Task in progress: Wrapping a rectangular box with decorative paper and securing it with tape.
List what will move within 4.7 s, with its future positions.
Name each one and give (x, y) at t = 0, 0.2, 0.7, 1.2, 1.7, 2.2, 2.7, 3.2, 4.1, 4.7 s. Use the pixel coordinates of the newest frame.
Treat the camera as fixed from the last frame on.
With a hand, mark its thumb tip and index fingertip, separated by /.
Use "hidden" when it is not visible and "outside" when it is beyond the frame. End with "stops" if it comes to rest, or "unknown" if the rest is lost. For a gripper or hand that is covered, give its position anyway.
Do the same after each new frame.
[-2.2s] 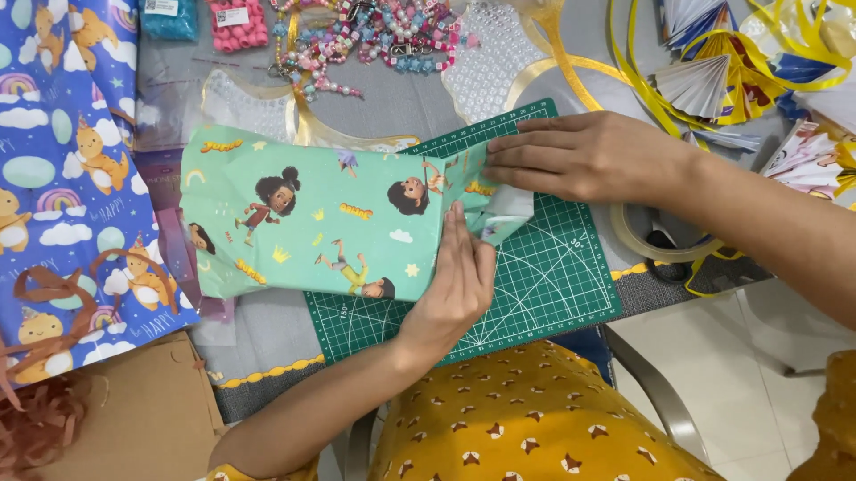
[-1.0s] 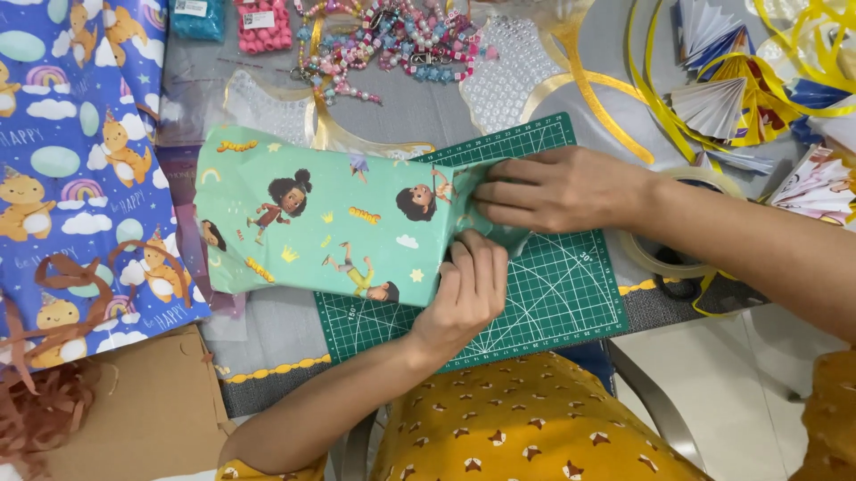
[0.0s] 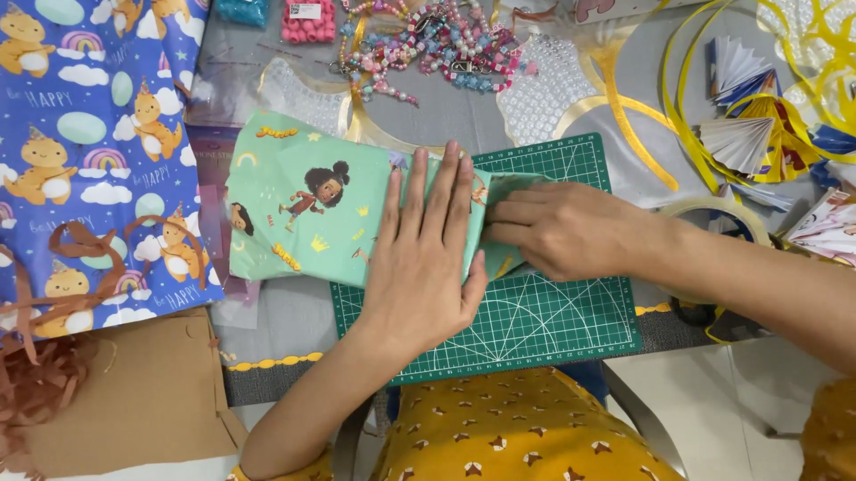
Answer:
box in mint-green cartoon wrapping paper: (364, 211) (365, 211) (363, 212) (369, 213) (370, 214) (367, 212) (371, 211) (366, 209) (371, 215) (333, 211)
left hand: (487, 251)/(469, 162) (476, 257)/(470, 161) (495, 256)/(509, 175) (522, 298)/(495, 211) (523, 302)/(499, 214) (528, 299)/(483, 245) (497, 212)/(477, 142) (492, 191)/(503, 175) (492, 194)/(513, 156) (543, 285)/(463, 237)
right hand: (516, 241)/(484, 236) (526, 231)/(487, 235) (523, 229)/(501, 232) (560, 223)/(504, 224) (563, 214)/(500, 218) (552, 225)/(504, 219) (494, 209)/(480, 148) (528, 189)/(527, 179) (526, 221)/(524, 211) (481, 206)/(485, 142)

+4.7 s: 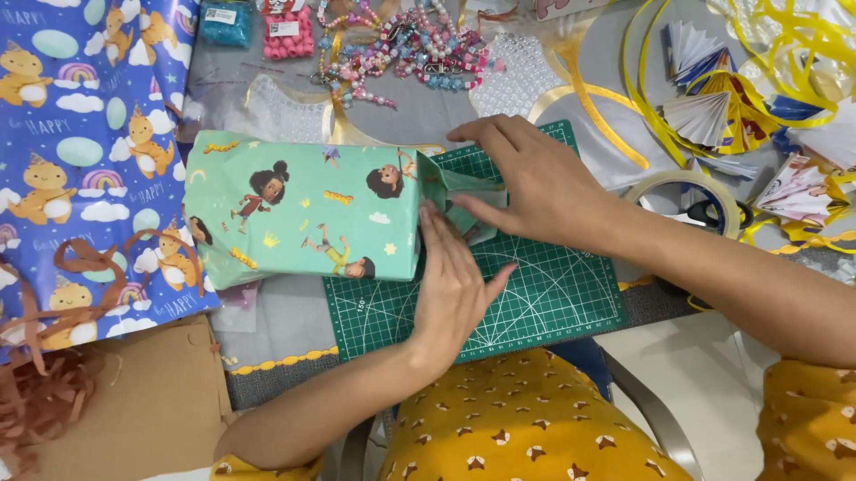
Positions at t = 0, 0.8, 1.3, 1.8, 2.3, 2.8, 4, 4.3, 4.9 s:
box in mint-green cartoon wrapping paper: (316, 210) (354, 231) (355, 233) (356, 236) (355, 234) (356, 233) (370, 200) (376, 193) (383, 194)
left hand: (523, 268)/(444, 228) (469, 199)/(449, 157) (467, 205)/(465, 169) (487, 214)/(484, 181) (509, 284)/(462, 252) (511, 284)/(469, 254) (490, 247)/(501, 236) (460, 370)/(459, 336) (490, 361)/(477, 330)
right hand: (455, 195)/(453, 134) (471, 197)/(477, 151) (493, 203)/(491, 180) (498, 207)/(496, 193) (494, 209)/(489, 206) (485, 218)/(481, 218) (504, 346)/(476, 287) (492, 368)/(467, 286) (495, 374)/(465, 295)

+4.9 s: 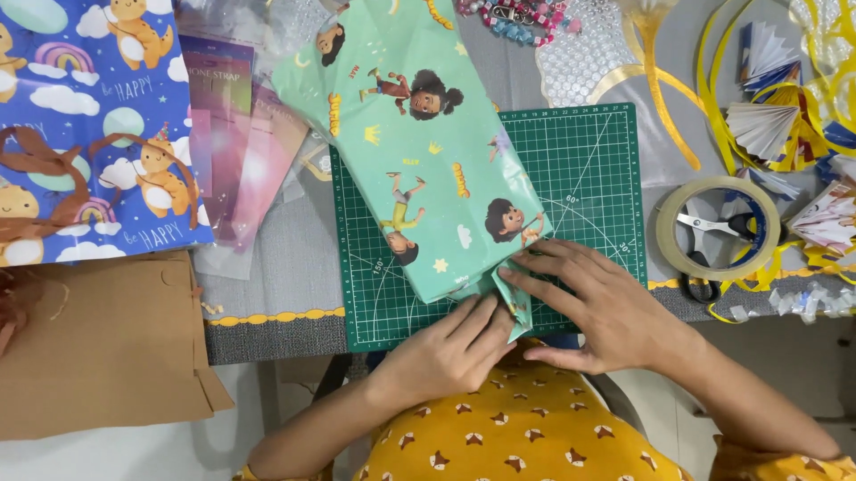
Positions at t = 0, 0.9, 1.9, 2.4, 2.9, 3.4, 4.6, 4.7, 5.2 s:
left hand: (519, 346)/(508, 312) (523, 361)/(502, 312) (565, 377)/(517, 276) (567, 368)/(520, 285) (562, 379)/(516, 311) (499, 272)/(483, 177) (435, 248)/(454, 233) (433, 245)/(454, 232) (435, 256)/(454, 237)
right hand: (524, 360)/(506, 274) (521, 334)/(493, 283) (534, 240)/(518, 210) (532, 244)/(517, 211) (540, 243)/(551, 177) (529, 241)/(565, 146) (499, 323)/(476, 276) (497, 324)/(475, 279) (502, 303)/(468, 286)

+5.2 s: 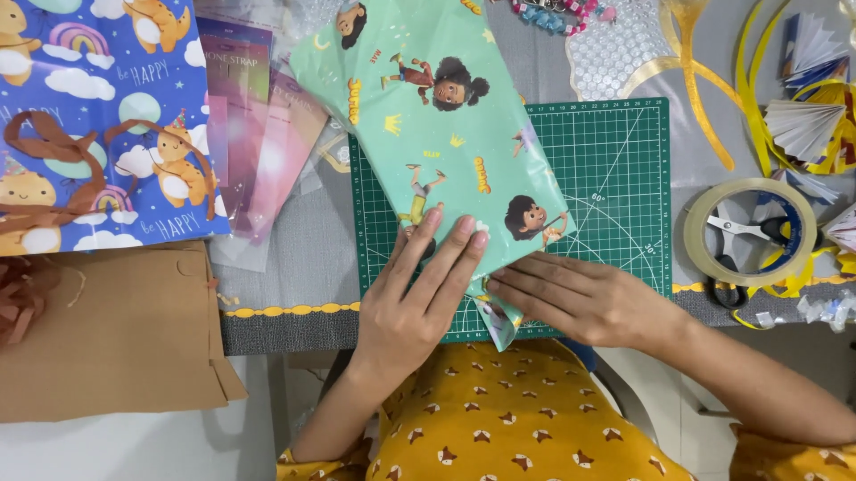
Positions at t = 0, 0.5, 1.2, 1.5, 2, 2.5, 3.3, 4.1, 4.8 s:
left hand: (461, 254)/(484, 236) (510, 338)/(509, 290) (491, 274)/(483, 194) (479, 255)/(488, 199) (442, 236)/(480, 215) (480, 235)/(484, 216) (501, 315)/(500, 298) (476, 309)/(486, 295) (465, 310)/(480, 291)
right hand: (527, 303)/(494, 285) (533, 364)/(518, 274) (524, 341)/(513, 274) (513, 337)/(503, 274) (524, 324)/(506, 278) (526, 341)/(512, 288) (505, 343)/(503, 333) (529, 328)/(541, 333) (533, 309)/(553, 318)

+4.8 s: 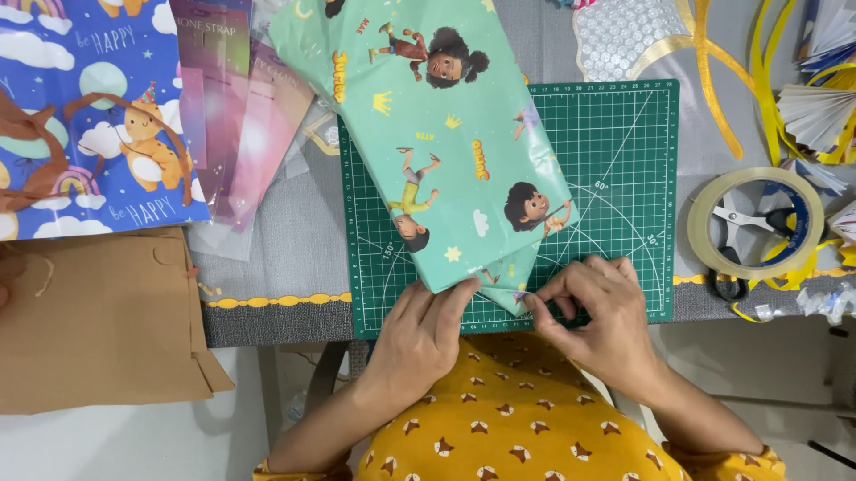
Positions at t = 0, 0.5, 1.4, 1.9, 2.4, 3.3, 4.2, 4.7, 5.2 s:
box in mint-green cartoon wrapping paper: (439, 128) (434, 128) (429, 130) (426, 130) (429, 127) (431, 122) (428, 121) (431, 123) (491, 161)
left hand: (458, 300)/(474, 281) (489, 297)/(502, 290) (514, 295)/(492, 274) (498, 299)/(504, 289) (510, 330)/(519, 301) (516, 336)/(509, 306) (496, 250)/(490, 240) (495, 251)/(492, 240) (506, 289)/(514, 285)
right hand: (527, 300)/(548, 309) (525, 285)/(549, 292) (521, 278)/(543, 276) (519, 277)/(541, 271) (521, 279)/(534, 268) (517, 292)/(530, 269) (528, 294)/(518, 272) (515, 295)/(507, 283) (519, 352)/(504, 343)

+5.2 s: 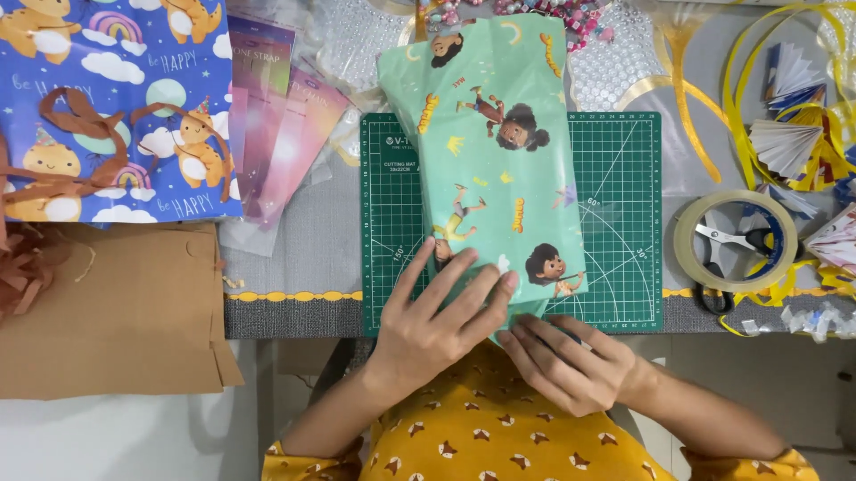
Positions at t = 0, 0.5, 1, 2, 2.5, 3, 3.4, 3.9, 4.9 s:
box in mint-green cartoon wrapping paper: (495, 171) (489, 171) (493, 168) (506, 161) (500, 159) (502, 153) (508, 136) (483, 100) (452, 120)
roll of clear tape: (736, 240) (736, 240) (736, 240) (736, 240) (736, 240) (736, 240) (736, 240) (736, 240) (600, 323)
left hand: (507, 285)/(514, 278) (487, 316)/(501, 283) (482, 310)/(495, 290) (514, 298)/(525, 280) (516, 286)/(523, 275) (533, 303)/(521, 292) (525, 281)/(516, 276) (506, 250)/(490, 246) (570, 326)/(572, 264)
right hand: (518, 347)/(504, 338) (518, 337)/(509, 312) (517, 303)/(519, 280) (550, 283)/(543, 266) (514, 277)/(517, 258) (523, 303)/(526, 278) (523, 280)/(528, 251) (670, 261)/(720, 248) (670, 375)/(679, 350)

